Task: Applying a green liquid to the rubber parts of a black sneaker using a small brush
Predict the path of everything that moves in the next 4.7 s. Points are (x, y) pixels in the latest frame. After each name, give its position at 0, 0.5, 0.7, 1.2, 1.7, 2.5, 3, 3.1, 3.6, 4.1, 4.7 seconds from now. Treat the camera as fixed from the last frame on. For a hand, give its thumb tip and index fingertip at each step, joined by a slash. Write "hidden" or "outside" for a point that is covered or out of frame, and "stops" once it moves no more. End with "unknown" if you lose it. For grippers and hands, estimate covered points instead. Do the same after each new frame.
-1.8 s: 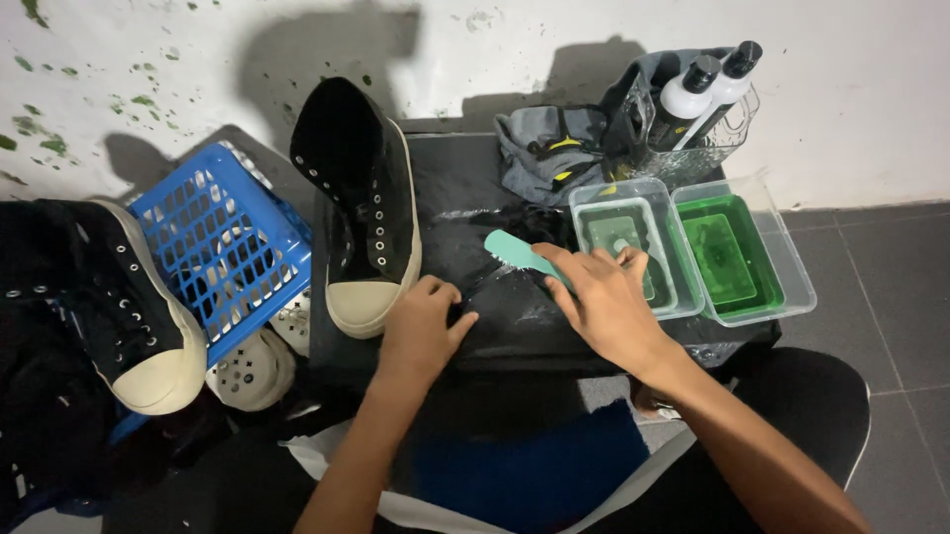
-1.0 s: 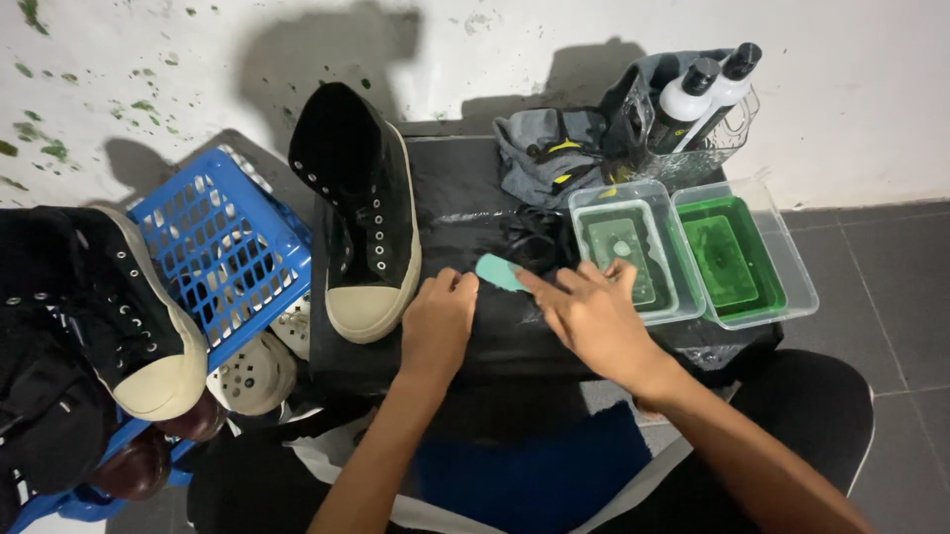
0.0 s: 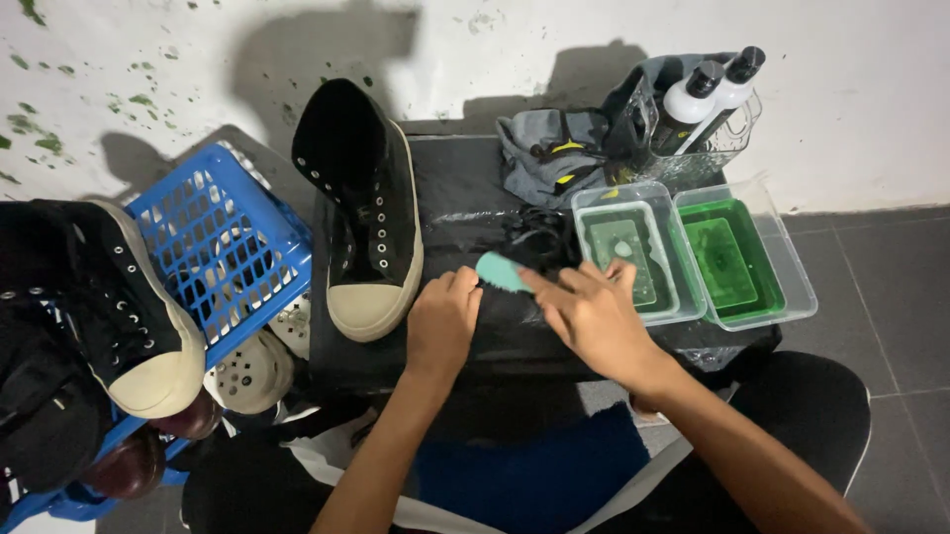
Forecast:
mint green scrub brush: (517, 279) (531, 261) (519, 274) (503, 290) (514, 274) (517, 274) (643, 244) (646, 243) (548, 272) (504, 289) (511, 274)
right hand: (542, 301)/(527, 289) (551, 281)/(543, 270) (543, 310)/(522, 279) (525, 335)/(501, 292) (528, 317)/(510, 277) (534, 312)/(525, 300) (655, 270)/(639, 243) (661, 267)/(641, 243) (566, 309)/(538, 278) (522, 325)/(508, 298) (532, 320)/(512, 279)

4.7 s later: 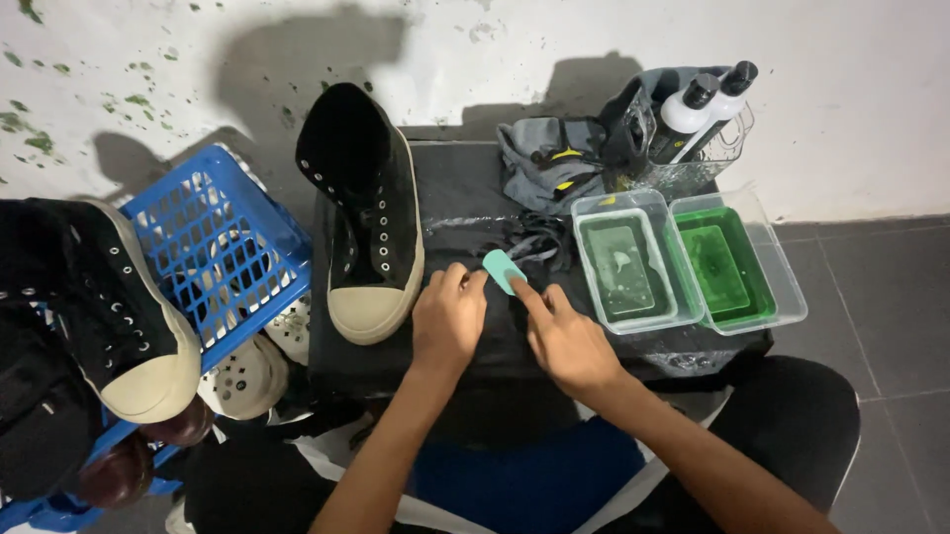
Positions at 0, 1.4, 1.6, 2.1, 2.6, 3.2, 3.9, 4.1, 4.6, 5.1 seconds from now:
mint green scrub brush: (512, 280) (515, 274) (511, 279) (513, 276) (498, 288) (503, 291) (516, 261) (520, 254) stops
left hand: (478, 286)/(480, 281) (467, 304)/(469, 294) (466, 303)/(470, 289) (464, 302)/(471, 289) (466, 300)/(470, 293) (468, 301)/(469, 298) (460, 307)/(469, 296) (459, 309)/(469, 301) (458, 309)/(468, 301) (458, 293)/(466, 290)
right hand: (533, 326)/(513, 285) (535, 319)/(516, 279) (532, 326)/(511, 281) (531, 326)/(514, 284) (522, 336)/(500, 292) (529, 328)/(500, 290) (552, 259)/(522, 253) (568, 258)/(526, 251) (566, 262)/(528, 255) (583, 243)/(541, 241)

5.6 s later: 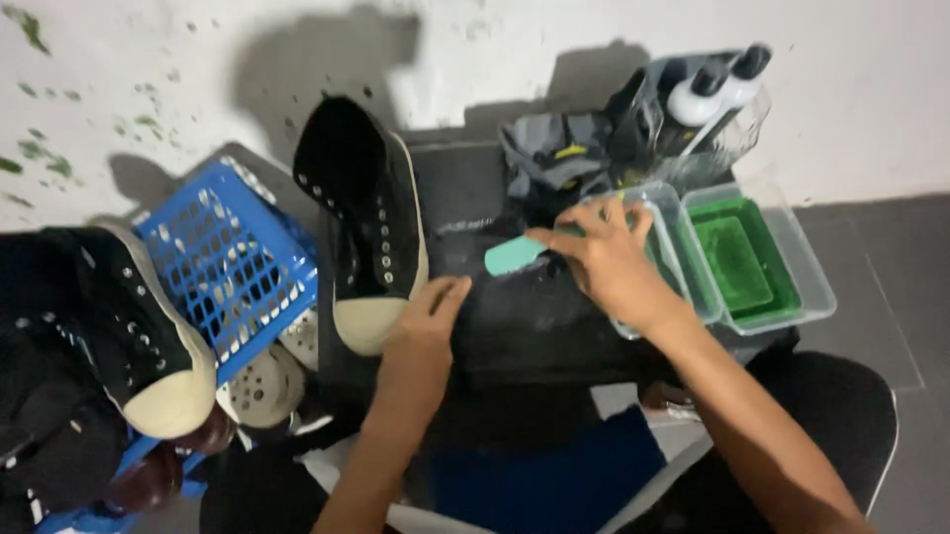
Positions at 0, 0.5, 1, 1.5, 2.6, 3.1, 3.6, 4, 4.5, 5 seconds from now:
mint green scrub brush: (528, 248) (541, 236) (549, 228) (533, 281) (553, 236) (537, 252) (563, 228) (572, 220) (535, 258) (567, 221)
black shoelaces: (534, 264) (527, 265) (535, 259) (526, 256) (539, 264) (543, 237) (545, 255) (547, 247) (537, 237) (546, 251)
left hand: (440, 320)/(468, 279) (474, 311)/(464, 308) (478, 288)/(473, 302) (476, 295)/(474, 297) (475, 303)/(474, 296) (473, 304)/(484, 298) (477, 302)/(477, 301) (480, 296)/(491, 290) (489, 323)/(483, 301) (475, 314)/(479, 304)
right hand: (565, 240)/(534, 239) (572, 238)/(549, 229) (583, 230)/(554, 218) (564, 270)/(550, 256) (573, 248)/(572, 212) (552, 245)/(540, 230) (577, 218)/(577, 213) (588, 216)/(588, 204) (559, 251)/(534, 243) (583, 222)/(583, 214)

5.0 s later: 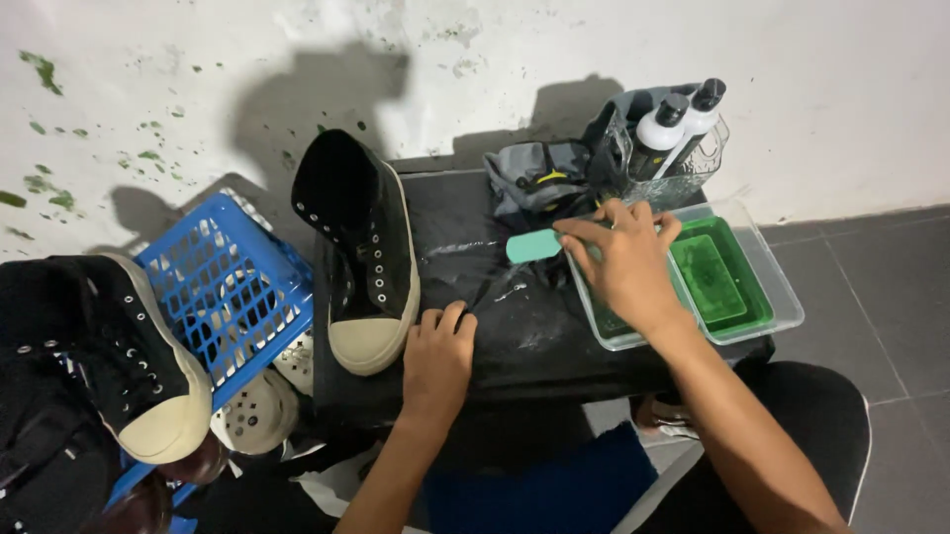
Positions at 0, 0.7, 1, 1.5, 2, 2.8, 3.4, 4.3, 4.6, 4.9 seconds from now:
mint green scrub brush: (548, 242) (559, 263) (538, 279) (525, 280) (541, 256) (533, 289) (526, 272) (517, 279) (522, 265) (548, 257)
left hand: (464, 332)/(469, 323) (475, 330)/(477, 308) (475, 328)/(476, 311) (481, 329)/(475, 312) (482, 333)/(474, 311) stops
right hand: (563, 242)/(563, 235) (574, 262)/(572, 259) (548, 279)/(547, 273) (533, 281)/(535, 274) (551, 256)/(554, 252) (548, 287)/(548, 282) (544, 274)/(535, 266) (534, 280)/(528, 273) (540, 268)/(531, 257) (564, 264)/(562, 254)

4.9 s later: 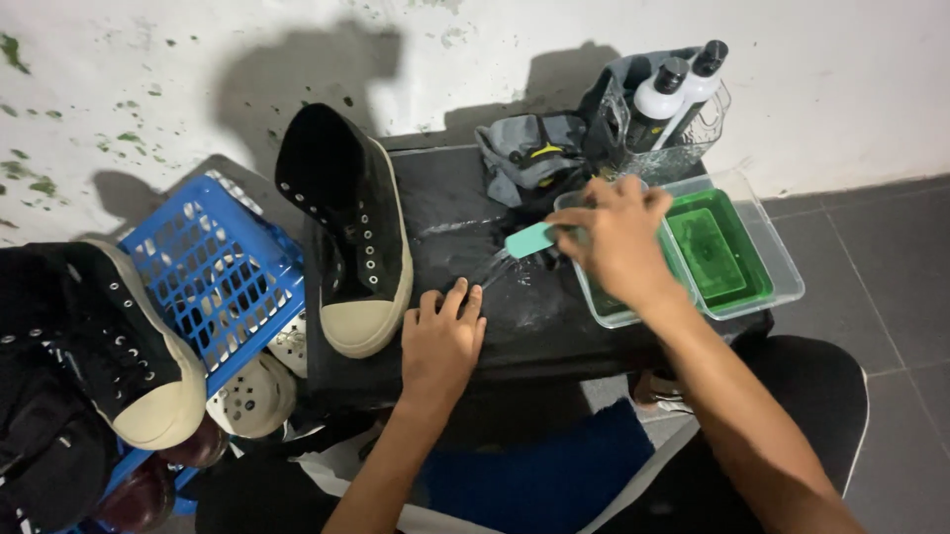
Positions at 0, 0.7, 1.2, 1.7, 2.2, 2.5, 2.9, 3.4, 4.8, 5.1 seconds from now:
mint green scrub brush: (543, 234) (547, 273) (549, 254) (563, 261) (541, 241) (517, 253) (510, 262) (506, 261) (504, 276) (497, 276)
right hand: (560, 241)/(558, 231) (560, 268)/(556, 265) (566, 256)/(561, 247) (579, 266)/(580, 254) (557, 248)/(553, 237) (539, 257)/(531, 255) (529, 262)/(512, 250) (523, 257)/(504, 254) (519, 288)/(519, 292) (515, 288)/(504, 280)

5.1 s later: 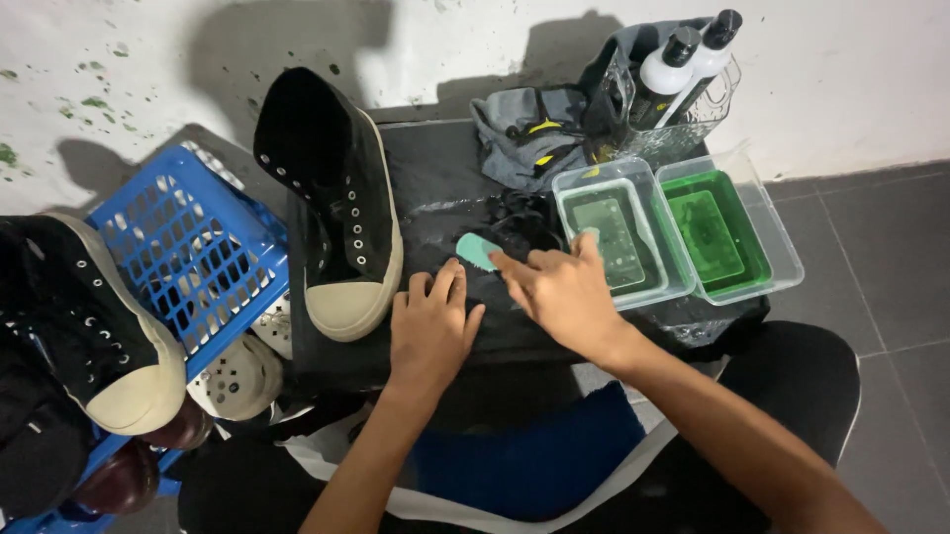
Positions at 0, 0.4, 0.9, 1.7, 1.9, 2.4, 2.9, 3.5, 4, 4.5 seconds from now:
mint green scrub brush: (491, 258) (493, 257) (506, 244) (516, 234) (497, 254) (493, 257) (525, 217) (514, 240) (519, 228) (528, 222)
left hand: (482, 305)/(457, 274) (481, 305)/(458, 274) (480, 306)/(457, 273) (481, 309)/(457, 273) (481, 307)/(458, 273) (482, 306)/(459, 275) (459, 263)/(452, 263) stops
right hand: (511, 271)/(498, 263) (510, 271)/(494, 259) (520, 261)/(527, 263) (526, 249)/(534, 248) (511, 266)/(504, 262) (510, 272)/(500, 262) (540, 236)/(527, 226) (529, 245)/(518, 238) (531, 236)/(529, 237) (537, 237)/(534, 230)

